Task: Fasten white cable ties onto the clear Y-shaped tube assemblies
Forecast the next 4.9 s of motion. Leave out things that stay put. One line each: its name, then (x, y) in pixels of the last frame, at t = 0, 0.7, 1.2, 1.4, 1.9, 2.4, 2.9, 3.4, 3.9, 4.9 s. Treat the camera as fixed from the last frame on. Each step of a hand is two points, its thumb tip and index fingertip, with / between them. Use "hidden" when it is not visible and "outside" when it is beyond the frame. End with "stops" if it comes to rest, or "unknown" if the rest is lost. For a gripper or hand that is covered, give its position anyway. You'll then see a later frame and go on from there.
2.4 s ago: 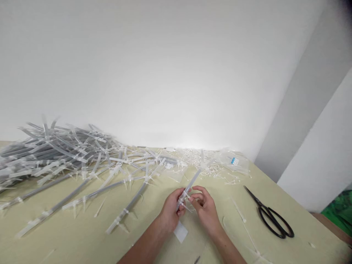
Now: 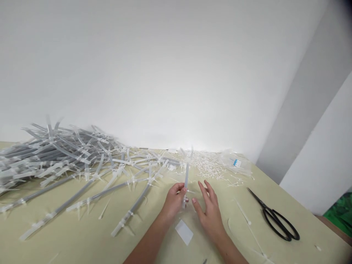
clear Y-shaped tube assembly: (187, 176) (184, 182) (184, 182) (184, 182) (184, 182) (184, 182) (184, 182) (183, 182) (191, 177) (197, 195)
white cable tie: (244, 214) (244, 214) (244, 214) (244, 214) (245, 214) (247, 214) (240, 194) (203, 178) (205, 177) (193, 184)
left hand: (188, 187)/(188, 187) (205, 198)/(211, 194) (234, 232)/(227, 198) unknown
right hand: (196, 199)/(199, 183) (187, 221)/(179, 200) unknown

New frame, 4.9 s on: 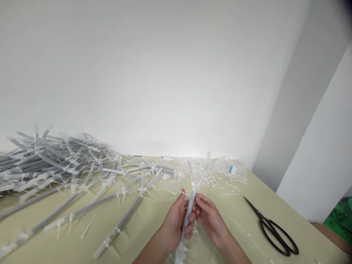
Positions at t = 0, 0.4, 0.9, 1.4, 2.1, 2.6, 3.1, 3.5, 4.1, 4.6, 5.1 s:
clear Y-shaped tube assembly: (190, 208) (190, 210) (186, 210) (182, 203) (181, 204) (181, 205) (182, 206) (184, 207) (185, 208) (184, 204) (183, 208)
white cable tie: (186, 195) (185, 194) (184, 196) (186, 196) (187, 200) (187, 199) (189, 200) (188, 198) (191, 199) (189, 201) (189, 203)
left hand: (184, 191)/(196, 211) (180, 189)/(196, 210) (187, 192)/(194, 203) (187, 192)/(192, 199) (190, 196)/(191, 204) (191, 198)/(191, 204) (187, 198)/(191, 197) (178, 193)/(191, 197) (187, 194)/(194, 209) (186, 194)/(189, 194) (193, 200)/(194, 201)
right hand: (196, 198)/(193, 198) (200, 196)/(198, 191) (198, 198)/(201, 188) (197, 200)/(197, 193) (196, 202)/(196, 197) (193, 204)/(192, 202) (192, 205)/(191, 207) (197, 201)/(193, 204) (198, 200)/(193, 202) (196, 202)/(194, 207) (194, 203)/(191, 208)

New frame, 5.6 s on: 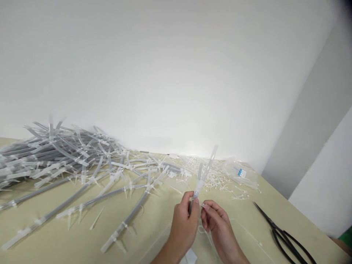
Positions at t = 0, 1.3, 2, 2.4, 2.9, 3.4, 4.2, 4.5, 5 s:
clear Y-shaped tube assembly: (191, 205) (191, 206) (198, 211) (201, 214) (195, 218) (192, 215) (191, 212) (190, 212) (194, 213)
white cable tie: (199, 203) (197, 202) (202, 206) (206, 199) (203, 200) (200, 202) stops
left hand: (198, 198)/(201, 201) (197, 198)/(197, 199) (208, 205)/(207, 202) (201, 201)/(202, 193) (198, 202)/(203, 197) (193, 194)/(198, 198) (197, 196)/(194, 190) (192, 192)/(195, 194) (195, 194)/(199, 203)
right hand: (205, 204)/(202, 210) (204, 204)/(201, 209) (206, 206)/(210, 218) (210, 202)/(215, 216) (208, 201)/(212, 213) (205, 205)/(208, 216) (206, 206)/(207, 216) (206, 205)/(206, 213) (200, 206)/(194, 206)

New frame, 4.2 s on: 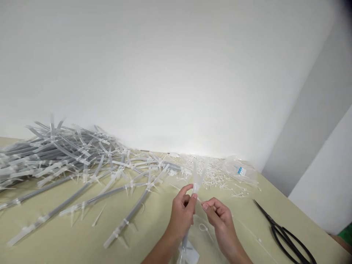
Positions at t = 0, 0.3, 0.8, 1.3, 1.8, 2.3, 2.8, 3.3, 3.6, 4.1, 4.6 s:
clear Y-shaped tube assembly: (191, 209) (190, 208) (194, 210) (195, 211) (194, 214) (189, 212) (171, 201) (175, 190) (187, 184) (189, 181) (188, 184)
white cable tie: (199, 200) (198, 200) (198, 201) (198, 202) (199, 200) (193, 194) (169, 181) (164, 180) (175, 179) (178, 175) (177, 177)
left hand: (196, 193)/(194, 187) (192, 190)/(194, 191) (195, 191)/(199, 200) (193, 192)/(200, 203) (199, 194)/(205, 201) (191, 189)/(195, 192) (168, 180)/(173, 179) (164, 178)/(166, 174) (173, 179)/(175, 172) stops
right hand: (205, 203)/(206, 213) (205, 202)/(205, 210) (199, 203)/(194, 203) (201, 203)/(198, 212) (202, 200)/(205, 220) (205, 198)/(198, 199) (200, 202)/(192, 204) (197, 207)/(194, 203) (214, 193)/(213, 201) (215, 191)/(210, 205) (213, 193)/(210, 199)

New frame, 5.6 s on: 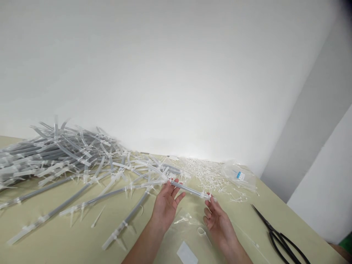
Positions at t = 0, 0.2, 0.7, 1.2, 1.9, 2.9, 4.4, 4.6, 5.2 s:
clear Y-shaped tube assembly: (183, 187) (182, 188) (180, 190) (176, 198) (177, 201) (185, 214) stops
white cable tie: (172, 183) (171, 182) (166, 184) (175, 183) (181, 183) (193, 198) hidden hidden hidden
white cable tie: (248, 235) (248, 235) (248, 235) (248, 235) (253, 242) (194, 201) stops
left hand: (171, 182)/(172, 180) (169, 181)/(170, 181) (179, 185)/(180, 179) (176, 183)/(186, 182) (180, 185)/(188, 187) (189, 192)/(197, 203) (188, 188)/(185, 197) (187, 188)/(185, 198) (190, 191)/(187, 200)
right hand: (211, 198)/(210, 195) (209, 199)/(208, 195) (207, 200)/(204, 199) (239, 199)/(235, 198) (256, 233)/(254, 240) (200, 191)/(197, 195) (196, 200)/(193, 197) (196, 201)/(193, 198) (194, 202)/(193, 200)

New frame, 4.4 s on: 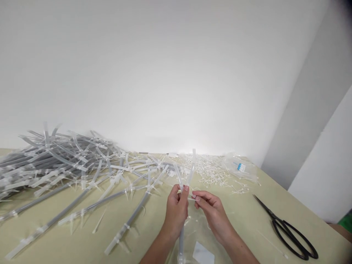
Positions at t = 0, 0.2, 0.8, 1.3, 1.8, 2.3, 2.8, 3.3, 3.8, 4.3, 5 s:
left hand: (188, 187)/(186, 195) (187, 186)/(186, 196) (190, 189)/(188, 198) (189, 189)/(187, 199) (190, 190)/(187, 198) (194, 192)/(190, 198) (192, 190)/(190, 194) (187, 187)/(191, 194) (187, 187)/(188, 194) (183, 186)/(186, 195) (184, 186)/(185, 196)
right hand: (197, 198)/(193, 194) (197, 199)/(194, 195) (195, 199)/(194, 197) (195, 199)/(193, 198) (196, 200)/(193, 196) (197, 199)/(194, 193) (193, 199)/(191, 205) (195, 196)/(194, 204) (197, 195)/(197, 202) stops

